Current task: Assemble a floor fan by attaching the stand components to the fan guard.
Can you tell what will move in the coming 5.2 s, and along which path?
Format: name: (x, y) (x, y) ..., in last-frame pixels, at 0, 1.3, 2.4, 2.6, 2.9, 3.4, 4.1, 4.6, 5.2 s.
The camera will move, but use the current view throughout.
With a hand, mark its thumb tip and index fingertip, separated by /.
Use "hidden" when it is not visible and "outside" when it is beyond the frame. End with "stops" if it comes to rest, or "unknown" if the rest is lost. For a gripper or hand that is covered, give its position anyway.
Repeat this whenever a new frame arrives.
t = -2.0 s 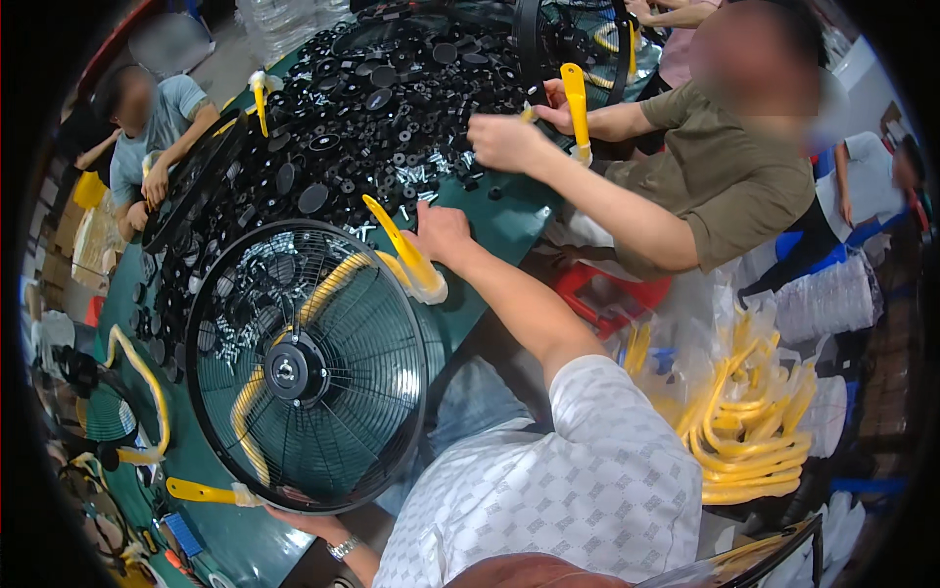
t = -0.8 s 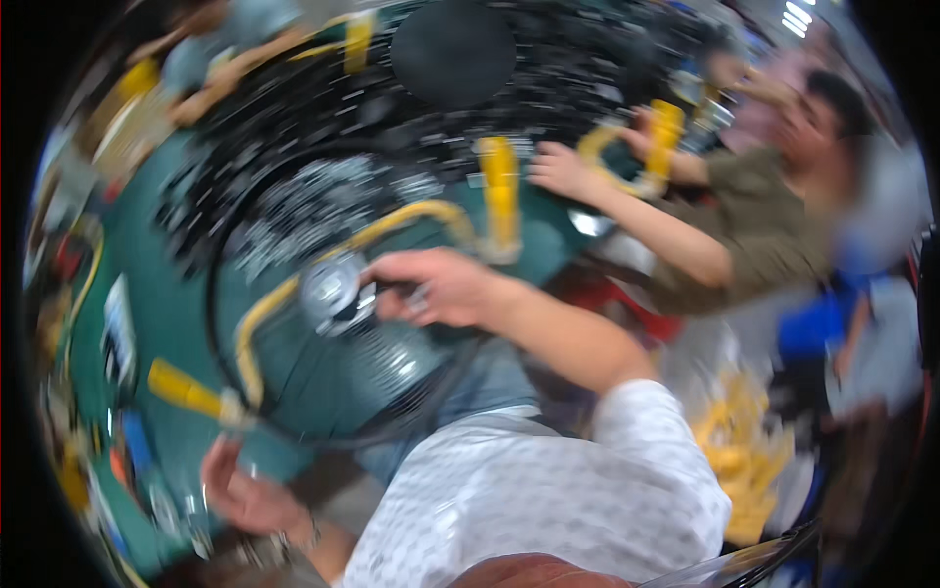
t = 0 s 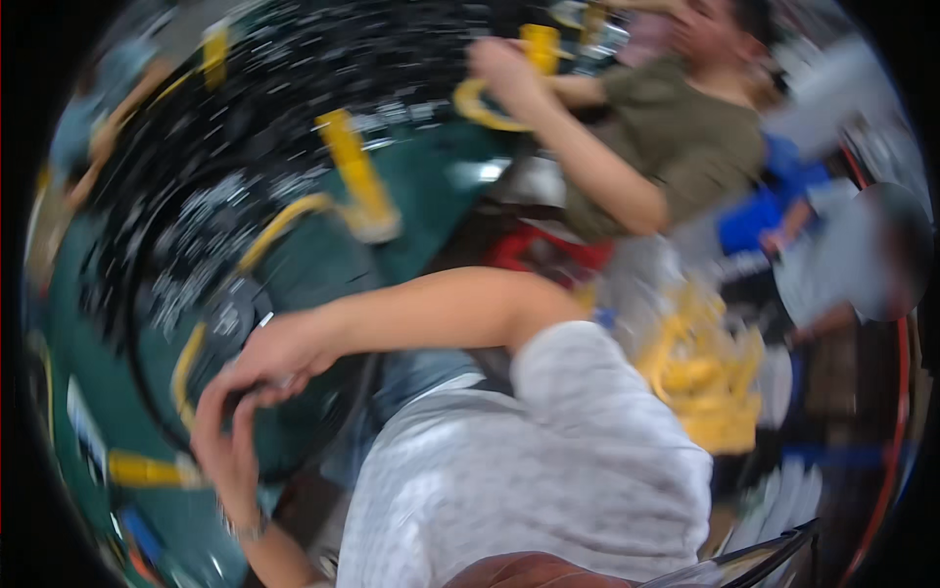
silver bolt: hidden hidden (183, 403) (170, 416) hidden hidden hidden hidden (168, 431)
small black spacer ring: hidden (283, 465) (183, 431) (171, 426) hidden hidden hidden hidden hidden
left hand: (243, 404)/(235, 381) (290, 471)/(264, 460) (163, 490)/(156, 480) (163, 434)/(163, 423) (162, 415)/(171, 407) (171, 440)/(174, 428) (160, 442)/(165, 435) stops
right hand: (228, 385)/(258, 405) (322, 377)/(304, 379) (189, 402)/(189, 391) (173, 413)/(176, 404) (169, 406)/(165, 396) (179, 424)/(167, 418) (170, 429)/(160, 416) (169, 425)/(163, 416) (172, 420)/(162, 411)

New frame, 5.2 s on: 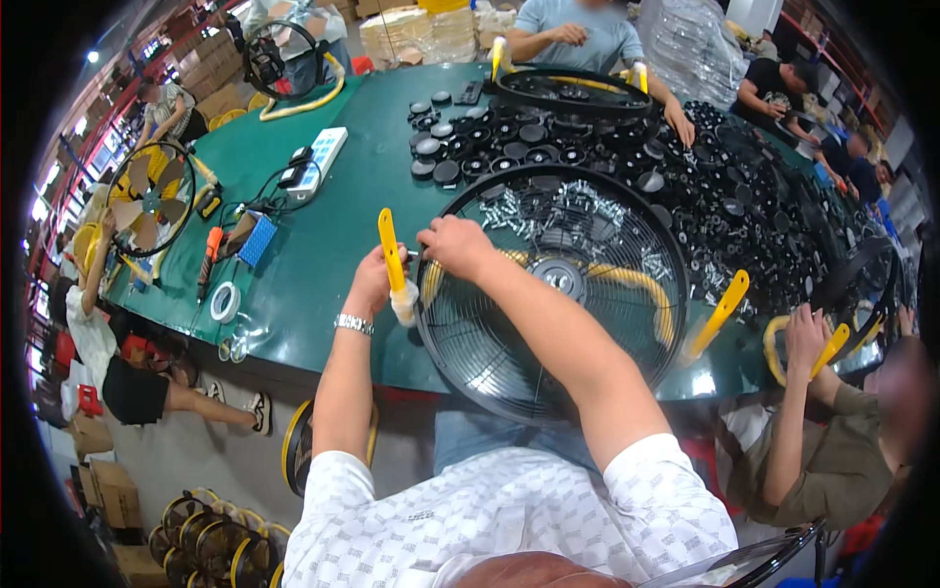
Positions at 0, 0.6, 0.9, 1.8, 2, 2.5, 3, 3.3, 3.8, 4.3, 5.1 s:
silver bolt: hidden hidden hidden hidden hidden hidden (564, 311) (623, 289) (682, 300) hidden hidden
left hand: (404, 250)/(410, 248) (402, 244)/(407, 252) (411, 241)/(408, 261) (497, 368)/(500, 353) (525, 371)/(532, 356) (539, 355)/(542, 349) (555, 323)/(551, 314) (620, 296)/(619, 288) (677, 303)/(678, 300) (676, 305)/(678, 300) (685, 307)/(687, 303)
right hand: (426, 256)/(427, 242) (424, 257)/(424, 243) (424, 256)/(424, 240) (569, 379)/(565, 366) (547, 374)/(548, 364) (546, 365)/(538, 346) (585, 368)/(574, 355) (692, 389)/(695, 374) (733, 333)/(729, 330) (695, 304)/(692, 292) (701, 306)/(696, 307)

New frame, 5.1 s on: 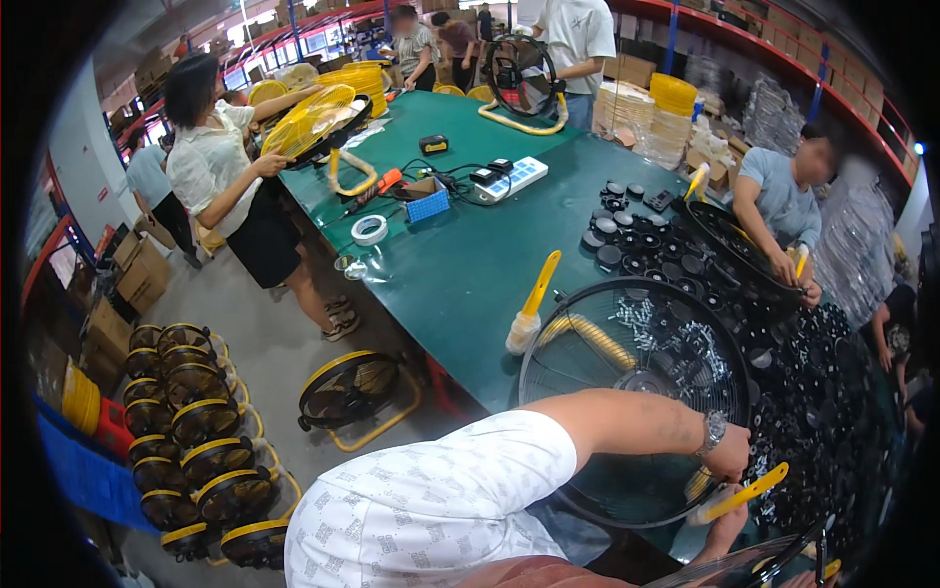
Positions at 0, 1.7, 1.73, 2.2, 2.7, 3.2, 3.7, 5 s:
black wire fan guard: (639, 397) (635, 397) (634, 396) (630, 404) (630, 400) (630, 400) (630, 400) (686, 382)
left hand: (719, 481)/(723, 479) (719, 481)/(727, 476) (718, 482)/(728, 476) (661, 391)/(674, 369) (596, 249)/(570, 259) (571, 304)/(555, 300) (564, 318)/(558, 309) (595, 266)/(583, 260)

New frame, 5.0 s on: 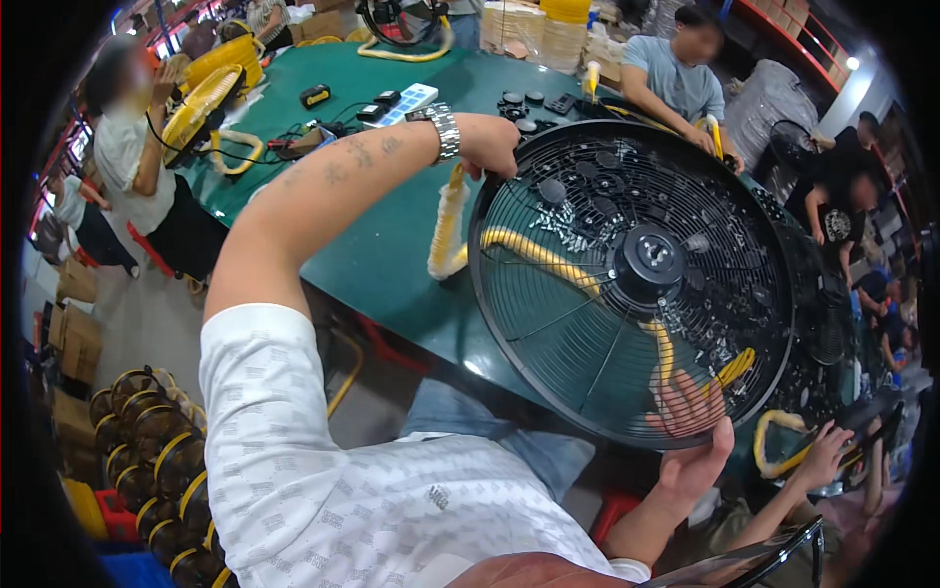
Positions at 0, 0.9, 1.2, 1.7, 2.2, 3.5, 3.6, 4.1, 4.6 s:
black wire fan guard: (637, 276) (619, 281) (619, 286) (637, 291) (648, 294) (628, 292) (627, 295) (621, 295) (640, 297)
yellow tubular fan stand: (602, 291) (605, 291) (601, 281) (601, 281) (601, 281) (641, 302) (645, 302) (659, 301) (622, 287)
small black spacer ring: hidden hidden hidden (715, 320) (718, 310) (701, 325) (699, 331) (702, 343) (711, 356)
left hand: (513, 173)/(498, 170) (478, 175)/(465, 164) (585, 162)/(603, 121) (737, 330)/(755, 334) (741, 324)/(765, 323) (725, 338)/(743, 336) (723, 340)/(742, 339) (726, 344)/(748, 346) (653, 183)/(681, 160)
right hand: (729, 422)/(712, 377) (700, 425)/(690, 379) (673, 421)/(679, 377) (650, 421)/(668, 379) (757, 359)/(769, 343) (724, 360)/(734, 352) (722, 361)/(731, 352) (712, 357)/(722, 352) (682, 325)/(690, 308)

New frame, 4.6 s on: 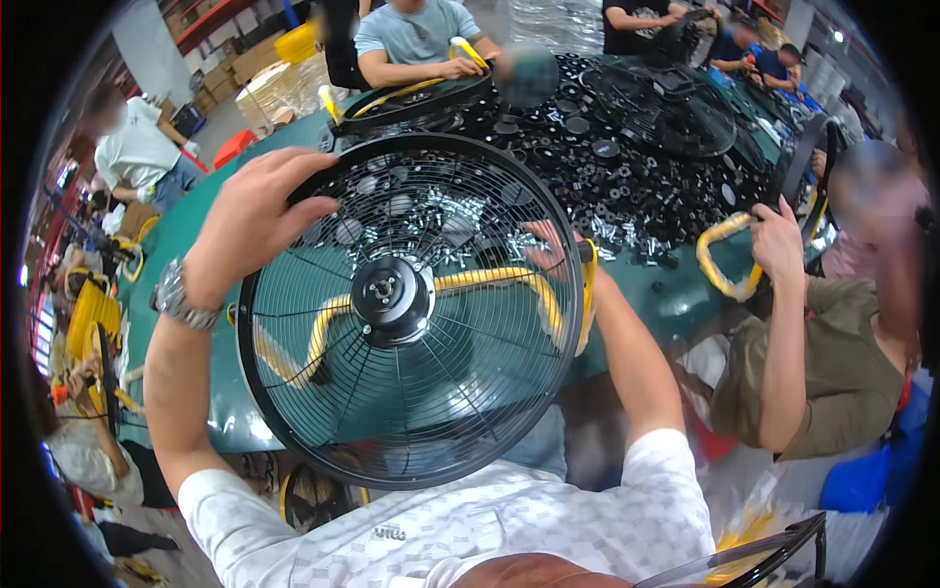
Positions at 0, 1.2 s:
black wire fan guard: (402, 306) (383, 322)
yellow tubular fan stand: (419, 287) (391, 317)
left hand: (321, 211)/(327, 164) (451, 200)/(445, 166)
right hand: (532, 250)/(529, 228) (634, 144)/(646, 124)

